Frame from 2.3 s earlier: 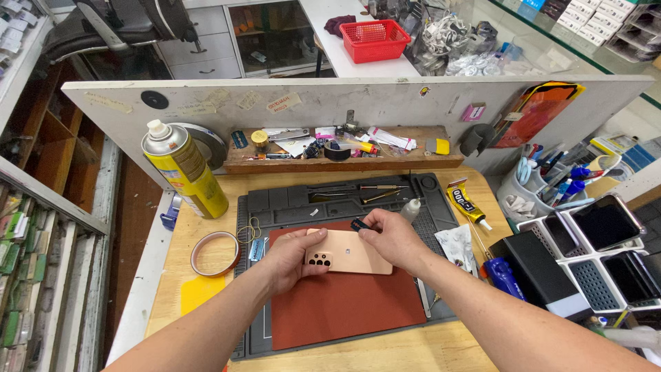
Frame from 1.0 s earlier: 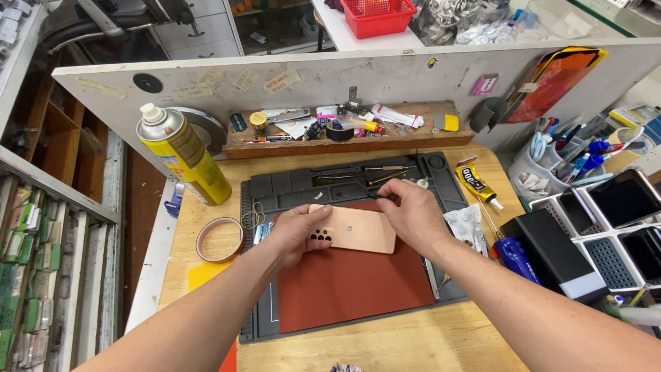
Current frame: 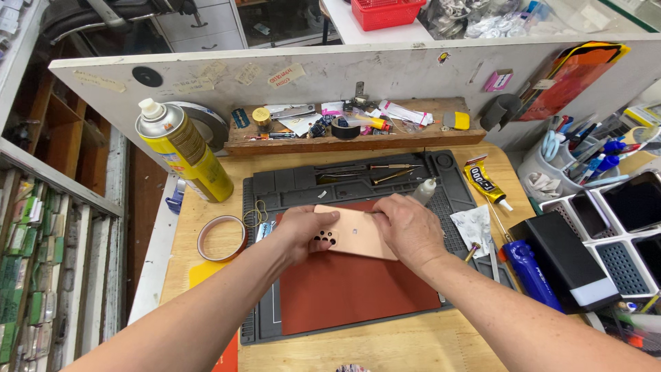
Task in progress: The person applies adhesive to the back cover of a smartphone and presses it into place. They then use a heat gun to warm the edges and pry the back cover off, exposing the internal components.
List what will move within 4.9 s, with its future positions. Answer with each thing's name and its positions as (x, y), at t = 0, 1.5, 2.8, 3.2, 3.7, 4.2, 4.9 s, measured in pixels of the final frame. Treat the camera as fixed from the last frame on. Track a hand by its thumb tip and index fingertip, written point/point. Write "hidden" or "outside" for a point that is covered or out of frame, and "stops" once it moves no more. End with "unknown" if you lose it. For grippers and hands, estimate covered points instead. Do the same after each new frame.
peach-colored smartphone: (354, 232) (359, 251) (360, 246) stops
dark razor blade: (373, 212) (361, 209) (381, 223) (379, 226) (377, 222) stops
small translucent dropper bottle: (423, 192) (423, 192) (423, 192) (423, 192) (423, 192) (423, 192) (403, 220)
left hand: (337, 213)/(338, 216) (354, 212)/(347, 203) (344, 267)/(345, 237) (346, 267)/(347, 234) (352, 266)/(347, 239) (350, 263)/(347, 241) (351, 263)/(355, 233)
right hand: (374, 216)/(378, 214) (363, 216)/(362, 221) (384, 227)/(387, 226) (384, 229)/(386, 227) (382, 227)/(385, 226) (416, 209)/(437, 202) (395, 227)/(402, 205)

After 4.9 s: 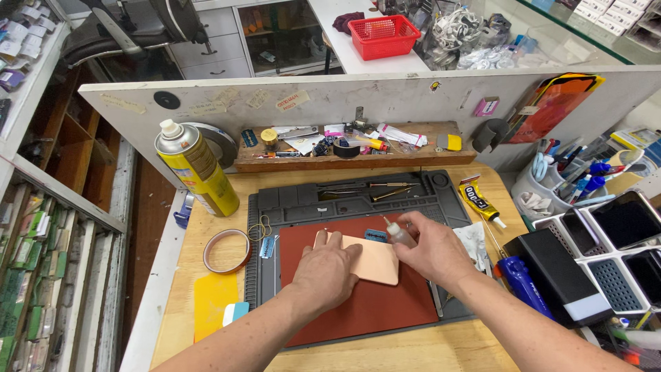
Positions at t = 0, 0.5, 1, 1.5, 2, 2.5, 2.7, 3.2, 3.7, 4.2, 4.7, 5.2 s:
dark razor blade: (376, 236) (376, 236) (376, 236) (376, 236) (376, 236) (376, 236) (376, 236) (377, 238) (367, 237) (362, 236) (358, 233) (357, 233)
small translucent dropper bottle: (401, 236) (407, 245) (405, 246) (405, 247) (422, 226) (424, 204) stops
left hand: (350, 279)/(355, 249) (350, 285)/(368, 256) (350, 287)/(369, 256) (350, 285)/(371, 254) (349, 287)/(371, 252) (348, 287)/(370, 251) (349, 289)/(370, 253) (351, 281)/(361, 261) (353, 280)/(357, 268) (356, 282)/(351, 271) (356, 281)/(353, 269) (358, 282)/(356, 266)
right hand: (394, 243)/(401, 222) (407, 254)/(405, 238) (408, 256)/(405, 241) (408, 256)/(405, 242) (418, 237)/(428, 223) (418, 213)/(434, 188) (420, 226)/(425, 223) (381, 242)/(384, 239) (368, 238)/(372, 237) (360, 237)/(363, 235) stops

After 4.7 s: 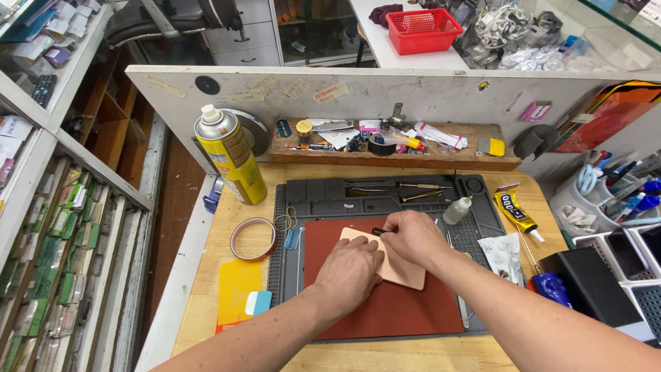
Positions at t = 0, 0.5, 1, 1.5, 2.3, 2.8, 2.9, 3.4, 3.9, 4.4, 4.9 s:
small translucent dropper bottle: (456, 211) (456, 211) (456, 211) (456, 211) (456, 211) (456, 211) (456, 211) (456, 211) (409, 243) (404, 248) (454, 220)
left hand: (376, 280)/(373, 268) (377, 281)/(377, 265) (366, 276)/(366, 261) (353, 274)/(364, 261) (359, 274)/(365, 262) (357, 273)/(367, 257) (356, 275)/(368, 256) (353, 279)/(365, 260) (363, 276)/(367, 261) stops
right hand: (386, 236)/(389, 233) (384, 237)/(387, 234) (385, 237)/(387, 236) (383, 238)/(386, 237) (381, 238)/(383, 237) (390, 242)/(392, 217) (402, 242)/(405, 223) (442, 217)/(471, 190) (406, 253)/(409, 239) (401, 256)/(407, 241) (445, 229)/(459, 218)

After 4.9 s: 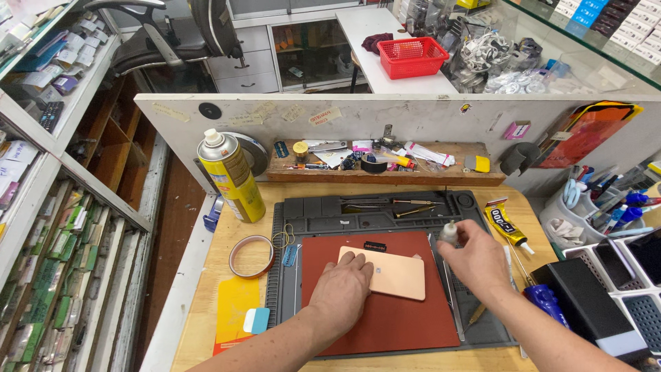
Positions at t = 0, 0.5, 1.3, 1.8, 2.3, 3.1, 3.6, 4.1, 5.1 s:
dark razor blade: (375, 246) (375, 246) (375, 250) (373, 250) (367, 250) (365, 246) (359, 247) (357, 247) (354, 243)
right hand: (440, 244)/(454, 234) (454, 239)/(466, 212) (378, 257)/(379, 235) (376, 253)/(380, 254) (373, 251)/(375, 251) (370, 250)/(372, 249) (366, 250)/(369, 250) (362, 249)/(363, 248) (359, 248)/(363, 248)

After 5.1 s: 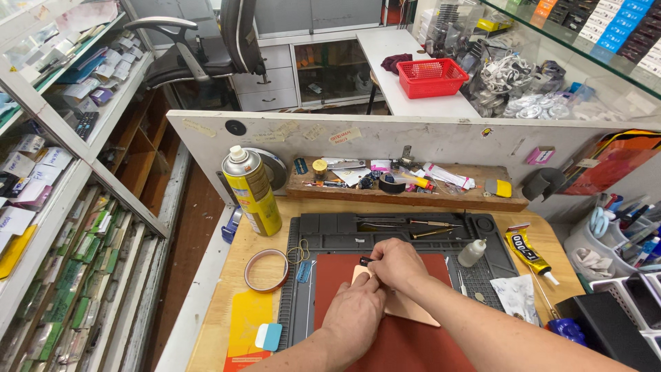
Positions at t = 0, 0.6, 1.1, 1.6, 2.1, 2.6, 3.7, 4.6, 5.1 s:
dark razor blade: (368, 261) (368, 263) (368, 263) (367, 264) (369, 265) hidden (406, 274) stops
left hand: (371, 317)/(378, 303) (370, 318)/(376, 305) (370, 319)/(375, 305) (370, 317)/(377, 302) (371, 317)/(376, 303) (370, 316)/(379, 301) (378, 318)/(384, 302) (403, 332)/(408, 295) (402, 338)/(404, 305)
right hand: (372, 266)/(376, 266) (375, 268)/(375, 264) (379, 268)/(380, 270) (373, 267)/(376, 265) (380, 273)/(380, 267) (388, 277)/(386, 266) (417, 281)/(417, 278) stops

